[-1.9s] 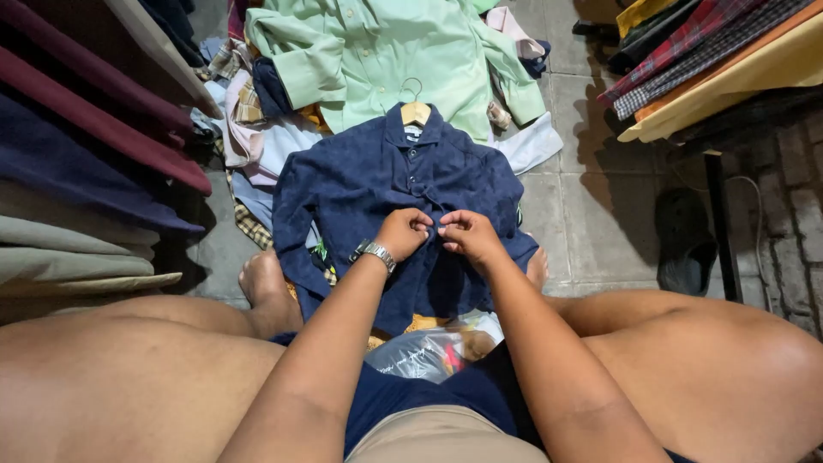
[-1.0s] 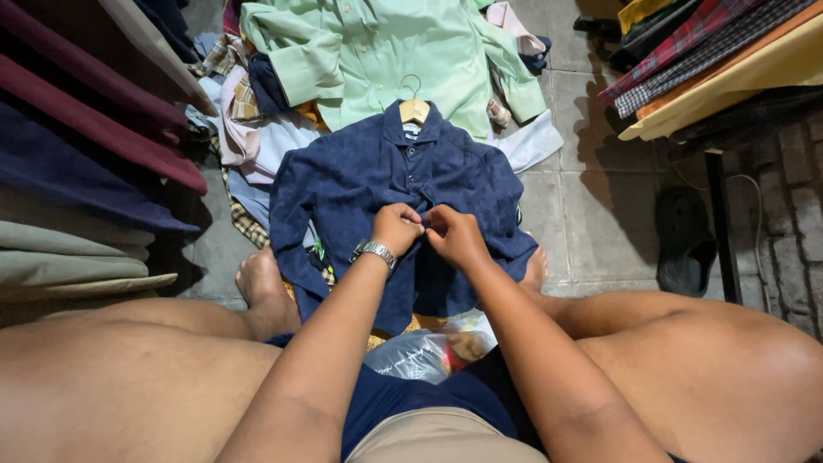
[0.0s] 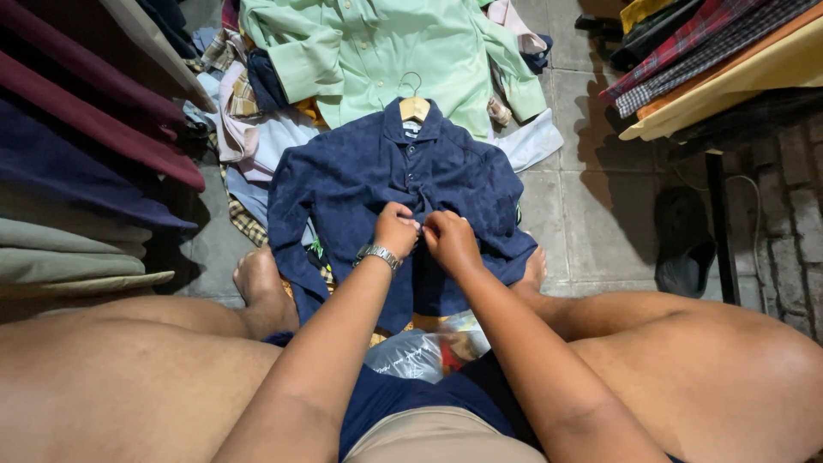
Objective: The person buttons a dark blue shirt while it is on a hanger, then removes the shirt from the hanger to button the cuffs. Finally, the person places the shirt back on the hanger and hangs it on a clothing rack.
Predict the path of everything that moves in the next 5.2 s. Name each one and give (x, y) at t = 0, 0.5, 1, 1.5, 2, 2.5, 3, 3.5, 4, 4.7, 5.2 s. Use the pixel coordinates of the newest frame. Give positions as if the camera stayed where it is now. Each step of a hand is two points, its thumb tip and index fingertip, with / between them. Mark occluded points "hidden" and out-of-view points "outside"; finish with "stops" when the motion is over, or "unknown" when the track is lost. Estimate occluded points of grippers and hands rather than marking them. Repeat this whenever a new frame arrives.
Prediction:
left hand: (415, 225)/(410, 216) (414, 220)/(409, 205) (417, 207)/(410, 194) (420, 223)/(424, 218) (423, 231)/(430, 227) (418, 218)/(421, 215) (430, 234)/(434, 223) (427, 244)/(431, 237) (428, 236)/(435, 226) (432, 232)/(432, 215) (433, 230)/(435, 223)
right hand: (426, 230)/(427, 224) (428, 224)/(427, 226) (420, 239)/(429, 218) (435, 223)/(446, 216) (440, 218)/(444, 214) (442, 215)/(447, 213) (444, 233)/(446, 220) (449, 225)/(450, 220) (443, 242)/(439, 214) (442, 234)/(446, 222) (441, 227)/(445, 218)

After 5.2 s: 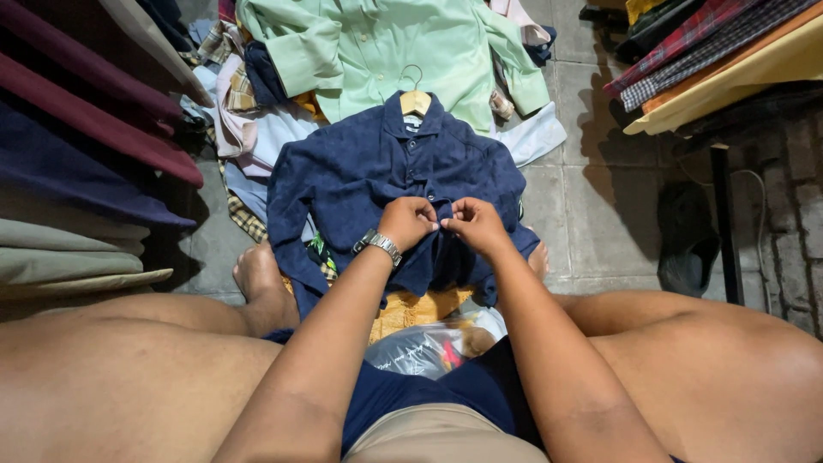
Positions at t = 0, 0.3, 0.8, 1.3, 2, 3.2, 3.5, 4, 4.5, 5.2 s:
left hand: (435, 225)/(437, 218) (432, 225)/(436, 218) (428, 226)/(435, 219) (424, 225)/(422, 217) (432, 206)/(425, 212) (433, 208)/(424, 203) (429, 208)/(415, 199) (437, 211)/(419, 193) (431, 202)/(419, 184) (430, 218)/(431, 215)
right hand: (442, 222)/(447, 213) (441, 223)/(446, 213) (440, 227)/(441, 214) (435, 227)/(432, 216) (434, 231)/(427, 212) (438, 214)/(439, 180) (436, 218)/(451, 173) (440, 205)/(442, 203) (433, 218)/(441, 197) (451, 192)/(451, 189)

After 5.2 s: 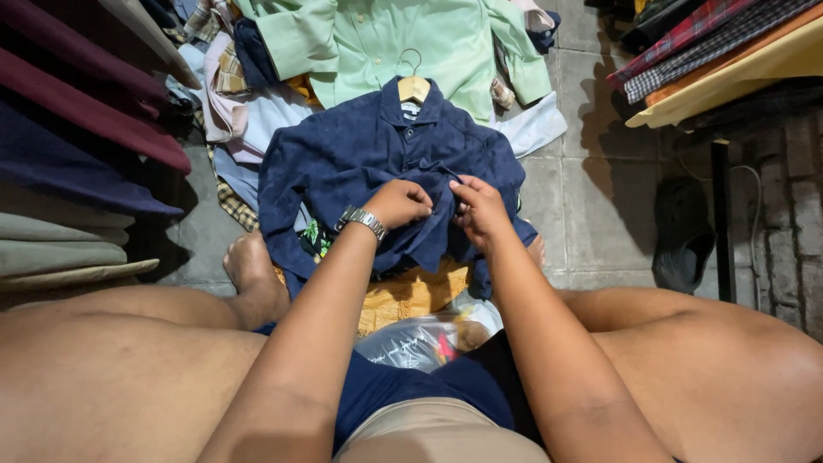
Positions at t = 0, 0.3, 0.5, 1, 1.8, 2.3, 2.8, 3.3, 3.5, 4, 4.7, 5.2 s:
left hand: (429, 210)/(429, 207) (444, 204)/(437, 200) (440, 209)/(431, 196) (423, 200)/(440, 180) (429, 198)/(434, 191) (426, 202)/(432, 193) (425, 203)/(427, 193) (421, 203)/(439, 190) (431, 207)/(424, 205) (438, 205)/(433, 207) (402, 194)/(400, 176) (415, 192)/(412, 196)
right hand: (450, 184)/(451, 181) (447, 187)/(447, 177) (447, 190)/(449, 174) (449, 211)/(452, 170) (436, 199)/(445, 198) (435, 200)/(439, 196) (434, 210)/(431, 199) (443, 206)/(436, 195) (448, 200)/(444, 195) (452, 199)/(450, 194) (443, 208)/(442, 186) (427, 221)/(432, 203)

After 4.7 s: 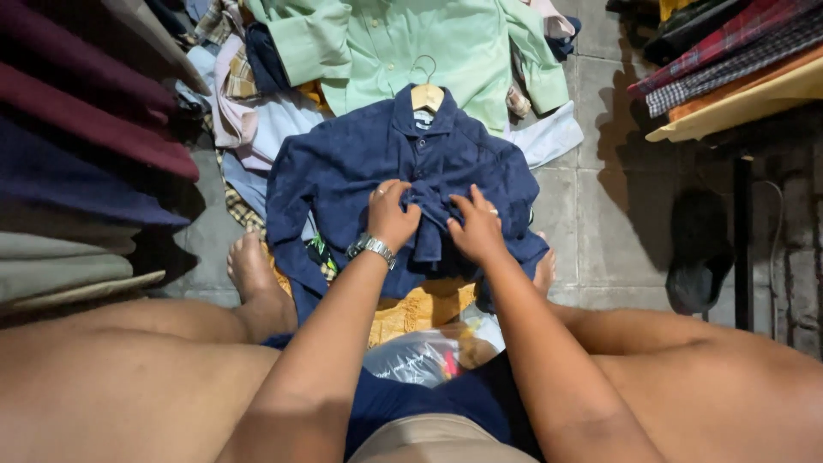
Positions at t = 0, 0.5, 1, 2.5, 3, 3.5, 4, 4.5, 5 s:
dark blue shirt: (409, 177) (406, 179) (416, 181) (649, 115) outside outside (511, 11) outside outside
wooden hanger: (427, 96) (427, 96) (432, 97) outside outside outside outside outside outside
left hand: (411, 205)/(410, 186) (424, 203)/(421, 206) (423, 117)/(421, 118) outside outside outside outside outside outside
right hand: (452, 221)/(452, 198) (435, 232)/(441, 213) (439, 223)/(444, 213) outside outside outside outside outside (660, 39)/outside

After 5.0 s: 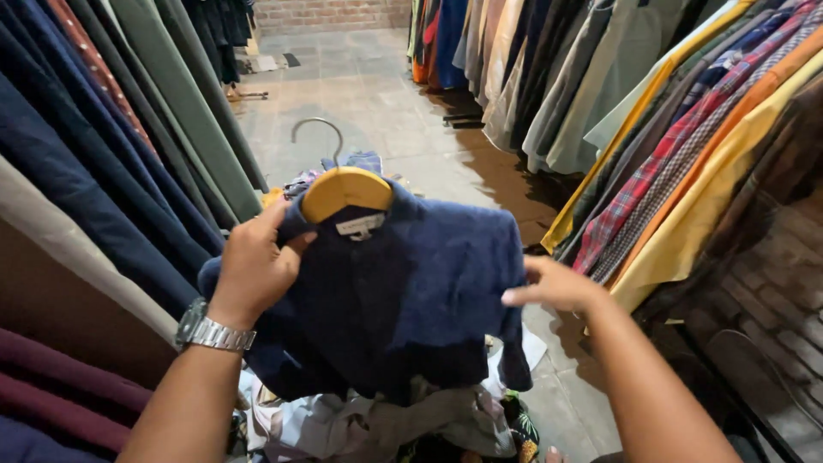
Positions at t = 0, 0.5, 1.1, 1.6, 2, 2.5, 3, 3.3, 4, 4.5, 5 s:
dark blue shirt: (379, 296) (345, 281) (392, 336) (426, 362) (404, 347) (367, 319) (411, 328) (338, 318) (355, 376) (387, 413) (401, 425)
wooden hanger: (346, 190) (284, 173) (397, 239) (428, 286) (408, 267) (367, 233) (375, 241) (263, 219) (347, 284) (438, 325) (437, 322)
left hand: (311, 233)/(300, 217) (258, 230)/(248, 212) (372, 289)/(388, 275) (419, 367)/(426, 317) (394, 303)/(386, 293) (345, 287)/(354, 276) (349, 297)/(365, 291) (244, 273)/(253, 263) (320, 318)/(311, 311) (371, 362)/(364, 355) (420, 369)/(414, 357)
right hand: (502, 299)/(494, 276) (507, 392)/(500, 377) (501, 319)/(465, 267) (460, 330)/(462, 355) (421, 328)/(426, 319) outside outside outside (470, 407)/(431, 359) (450, 394)/(431, 354) (448, 372)/(447, 379)

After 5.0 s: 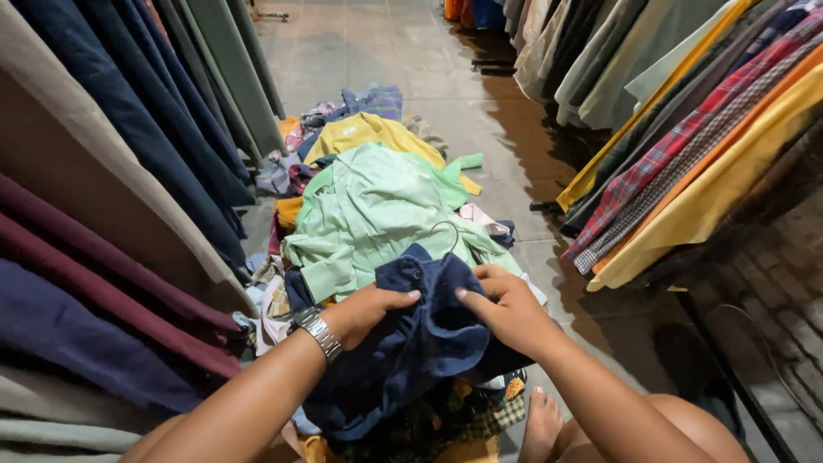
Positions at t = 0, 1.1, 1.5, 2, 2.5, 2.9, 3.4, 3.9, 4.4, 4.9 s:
dark blue shirt: (405, 341) (416, 360) (417, 343) (416, 339) (421, 334) (417, 330) (424, 329) (422, 324) (417, 323) (433, 321)
left hand: (428, 294)/(422, 285) (404, 334)/(399, 337) (387, 273)/(376, 265) (395, 287)/(414, 279) (412, 265)/(417, 273) (393, 256)/(410, 258) (425, 273)/(430, 258) (432, 278)/(417, 262) (421, 259)/(409, 252) (424, 276)/(426, 264)
right hand: (456, 297)/(455, 304) (422, 338)/(423, 336) (441, 285)/(437, 257) (449, 280)/(445, 262) (455, 275)/(451, 261) (455, 274)/(450, 259) (447, 274)/(447, 262) (442, 279)/(438, 245) (422, 295)/(433, 284) (440, 278)/(449, 277)

